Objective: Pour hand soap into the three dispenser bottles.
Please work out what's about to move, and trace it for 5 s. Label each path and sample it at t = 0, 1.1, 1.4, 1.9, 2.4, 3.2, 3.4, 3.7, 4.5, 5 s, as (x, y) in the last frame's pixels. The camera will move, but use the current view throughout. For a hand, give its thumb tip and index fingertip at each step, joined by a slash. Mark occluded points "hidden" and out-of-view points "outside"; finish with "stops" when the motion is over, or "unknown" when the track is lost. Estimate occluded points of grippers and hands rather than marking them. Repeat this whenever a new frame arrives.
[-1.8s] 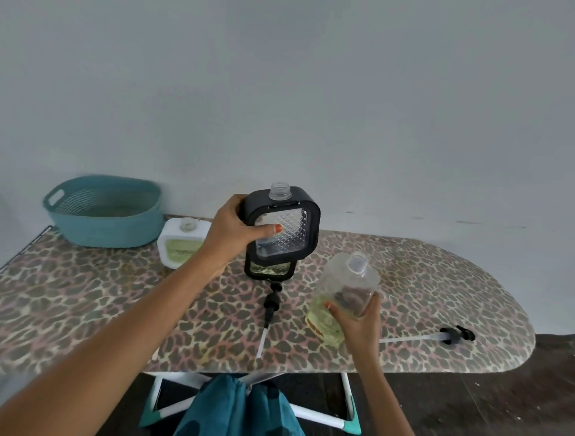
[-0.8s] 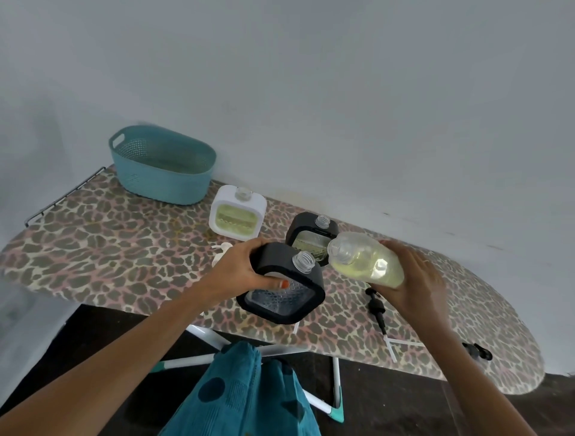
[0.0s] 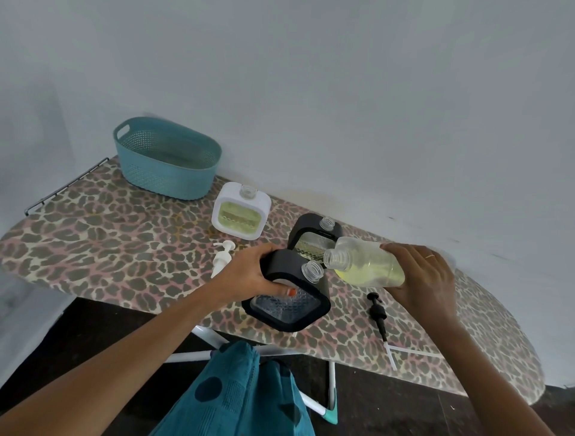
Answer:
black square dispenser bottle: (287, 291) (293, 292) (296, 291) (299, 292) (302, 294) stops
clear plastic soap bottle: (385, 265) (393, 263) (394, 264) (396, 267) (398, 268) (398, 268) (397, 268) (398, 267) (405, 265) (408, 263)
left hand: (292, 294)/(287, 260) (298, 295)/(295, 261) (302, 294)/(297, 260) (306, 295)/(301, 263) (307, 296)/(301, 264) stops
right hand: (372, 271)/(387, 249) (385, 268)/(392, 245) (387, 271)/(395, 247) (388, 270)/(394, 250) (390, 266)/(395, 251) (386, 268)/(395, 251) (383, 268)/(395, 251) (386, 264)/(393, 251) (395, 265)/(403, 247) (403, 267)/(405, 246)

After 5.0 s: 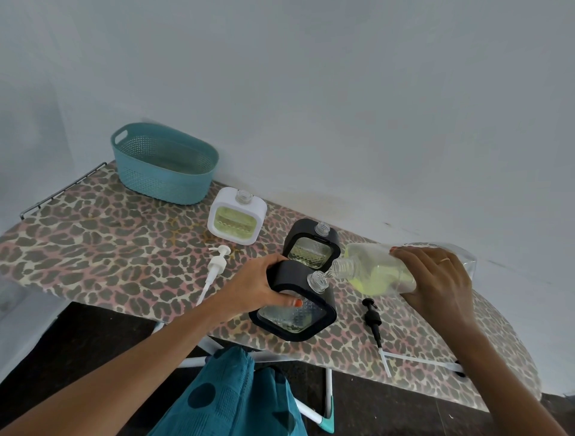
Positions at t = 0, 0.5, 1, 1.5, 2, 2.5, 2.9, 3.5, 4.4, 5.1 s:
clear plastic soap bottle: (402, 269) (404, 267) (406, 266) (409, 266) (411, 265) (410, 265) (411, 265) (413, 264) (412, 263) (410, 260)
right hand: (397, 272)/(398, 252) (396, 270)/(401, 250) (406, 278)/(402, 250) (403, 274)/(404, 248) (403, 272)/(405, 250) (405, 271)/(404, 247) (404, 262)/(403, 247) (404, 268)/(405, 247) (402, 266)/(401, 248) (401, 260)/(399, 247)

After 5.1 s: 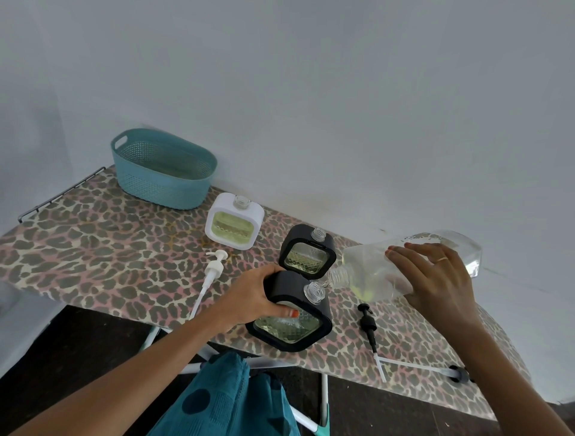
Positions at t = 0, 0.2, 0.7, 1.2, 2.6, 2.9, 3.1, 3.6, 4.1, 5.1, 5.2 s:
black square dispenser bottle: (290, 311) (291, 312) (292, 314) (293, 316) (295, 317) (298, 316) (299, 316) (306, 318) (355, 299) (371, 275) (372, 276)
clear plastic soap bottle: (404, 265) (405, 265) (404, 265) (405, 261) (410, 251) (411, 251) (411, 256) (404, 285) (431, 294) (437, 292) (437, 292)
left hand: (296, 316)/(293, 280) (299, 317)/(294, 281) (299, 318)/(296, 284) (300, 320)/(299, 286) (303, 319)/(300, 285) (305, 318)/(302, 283) (305, 319)/(303, 282) (311, 321)/(310, 285) (361, 299)/(355, 268) (369, 275)/(366, 253) (370, 277)/(367, 255)
right hand: (396, 265)/(393, 252) (394, 266)/(393, 253) (400, 266)/(393, 253) (403, 264)/(393, 254) (419, 247)/(392, 248) (417, 247)/(392, 247) (411, 256)/(394, 249) (397, 297)/(399, 269) (416, 303)/(451, 282) (436, 294)/(452, 281) (437, 295)/(452, 281)

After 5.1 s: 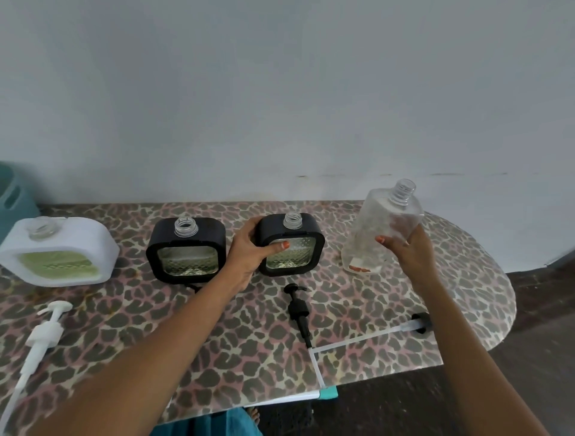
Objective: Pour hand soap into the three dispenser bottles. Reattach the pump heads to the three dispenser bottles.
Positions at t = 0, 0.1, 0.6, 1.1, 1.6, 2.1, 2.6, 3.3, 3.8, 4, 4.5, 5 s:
white pump head: (40, 343) (40, 343) (40, 343) (40, 343) (40, 343) (40, 343) (35, 345) outside outside (9, 207) (34, 214) (36, 216)
left hand: (286, 245)/(272, 220) (288, 248)/(275, 221) (294, 247)/(277, 216) (299, 254)/(273, 205) (226, 290)/(199, 232) outside outside (42, 241)/(39, 214) (39, 241)/(34, 216) stops
right hand: (375, 236)/(392, 211) (377, 237)/(392, 211) (379, 244)/(395, 209) (398, 257)/(428, 228) (297, 290)/(314, 263) (51, 308)/(86, 271) (24, 321)/(56, 312) outside/(11, 132) outside/(14, 170) (17, 218)/(27, 203) (26, 225)/(51, 192) (15, 230)/(55, 208)

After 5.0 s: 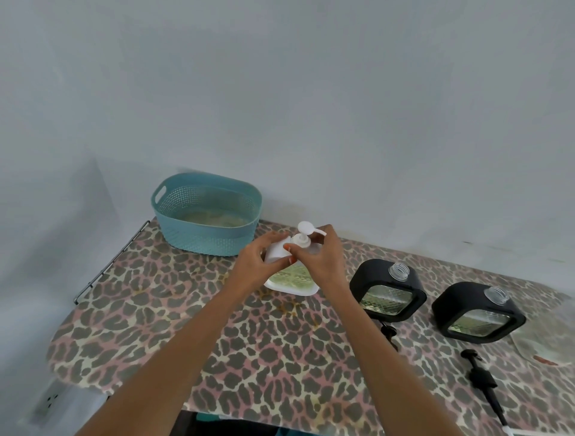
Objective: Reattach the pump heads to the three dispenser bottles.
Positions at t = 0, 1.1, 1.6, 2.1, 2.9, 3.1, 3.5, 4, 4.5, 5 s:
black pump head: (390, 337) (390, 337) (390, 337) (390, 337) (390, 337) (390, 337) (390, 337) (429, 387) (502, 307) (477, 239)
left hand: (293, 256)/(286, 233) (293, 257)/(287, 234) (293, 257)/(287, 234) (293, 257)/(287, 233) (295, 259)/(286, 236) (301, 267)/(291, 241) (364, 282)/(356, 260) (397, 284)/(384, 256) (391, 284)/(380, 255) (392, 286)/(379, 256)
right hand: (283, 243)/(306, 232) (289, 245)/(305, 231) (293, 247)/(300, 233) (291, 247)/(297, 234) (323, 261)/(328, 249) (370, 278)/(367, 270) (393, 331)/(401, 331) (379, 339)/(399, 366) (443, 270)/(444, 274) (437, 223)/(447, 220)

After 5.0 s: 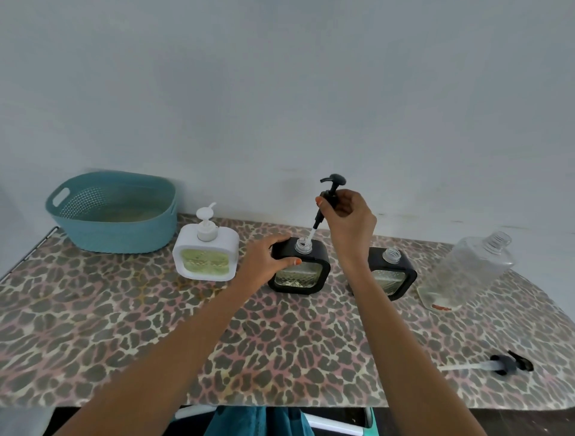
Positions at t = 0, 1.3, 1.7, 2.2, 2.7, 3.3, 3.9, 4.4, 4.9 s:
black pump head: (326, 202) (302, 234) stops
right hand: (320, 195)/(331, 192) (289, 244)/(309, 237) (298, 245)/(306, 234) (302, 247)/(303, 231) (290, 245)/(303, 227) (292, 246)/(304, 236) (292, 239)/(303, 240) (295, 231)/(307, 236) (293, 240)/(310, 236)

